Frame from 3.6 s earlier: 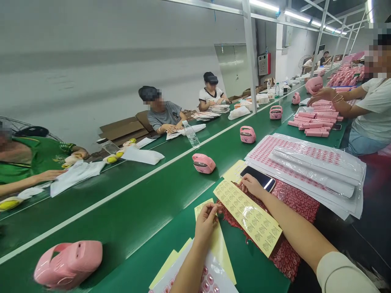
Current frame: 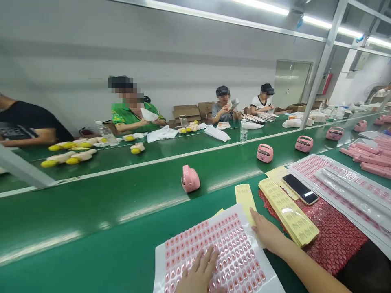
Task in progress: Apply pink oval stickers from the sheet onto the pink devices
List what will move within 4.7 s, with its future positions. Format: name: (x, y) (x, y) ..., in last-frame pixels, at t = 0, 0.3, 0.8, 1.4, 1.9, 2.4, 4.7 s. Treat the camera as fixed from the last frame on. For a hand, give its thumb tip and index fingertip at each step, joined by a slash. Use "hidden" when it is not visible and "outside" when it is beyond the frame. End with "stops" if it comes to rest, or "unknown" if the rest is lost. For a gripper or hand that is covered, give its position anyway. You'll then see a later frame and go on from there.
pink toy device with handle: (191, 178) (191, 178) (191, 179) (173, 235) (180, 234) hidden (170, 242)
right hand: (254, 228)/(248, 212) (245, 203)/(241, 197) (191, 180)/(194, 175) (208, 206)/(208, 212) (244, 189)/(243, 192) (242, 189)/(241, 192) (197, 218)/(198, 222)

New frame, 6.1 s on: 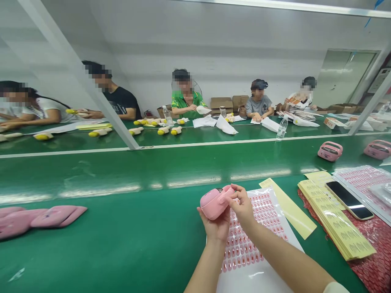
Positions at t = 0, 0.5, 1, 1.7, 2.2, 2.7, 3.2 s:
pink toy device with handle: (216, 203) (217, 204) (217, 204) (214, 202) (235, 206) (241, 208) (241, 210)
left hand: (200, 205)/(213, 194) (205, 206)/(217, 194) (204, 207)/(217, 194) (200, 205)/(206, 194) (243, 218)/(226, 194) (244, 223)/(234, 198) (243, 223)/(235, 199)
right hand: (226, 197)/(228, 201) (226, 199)/(227, 204) (224, 204)/(229, 188) (241, 196)/(239, 193) (247, 185)/(247, 186) (239, 200)/(242, 201) (242, 202)/(241, 204)

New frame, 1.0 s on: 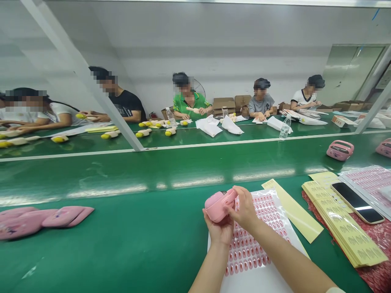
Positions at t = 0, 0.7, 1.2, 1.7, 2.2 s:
pink toy device with handle: (219, 206) (216, 203) (237, 208) (243, 210) (243, 212)
left hand: (206, 209)/(219, 195) (202, 206)/(208, 195) (246, 221)/(228, 196) (246, 225)/(236, 200) (246, 226)/(238, 201)
right hand: (226, 206)/(231, 190) (243, 197)/(241, 194) (249, 186)/(249, 188) (241, 202)/(244, 203) (244, 204)/(243, 207)

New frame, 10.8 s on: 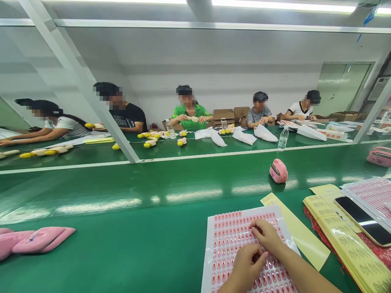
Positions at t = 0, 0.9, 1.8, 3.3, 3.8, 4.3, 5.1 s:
left hand: (265, 255)/(260, 264) (262, 254)/(261, 239) (263, 255)/(264, 242) (266, 261)/(265, 239) (265, 259)/(266, 243) stops

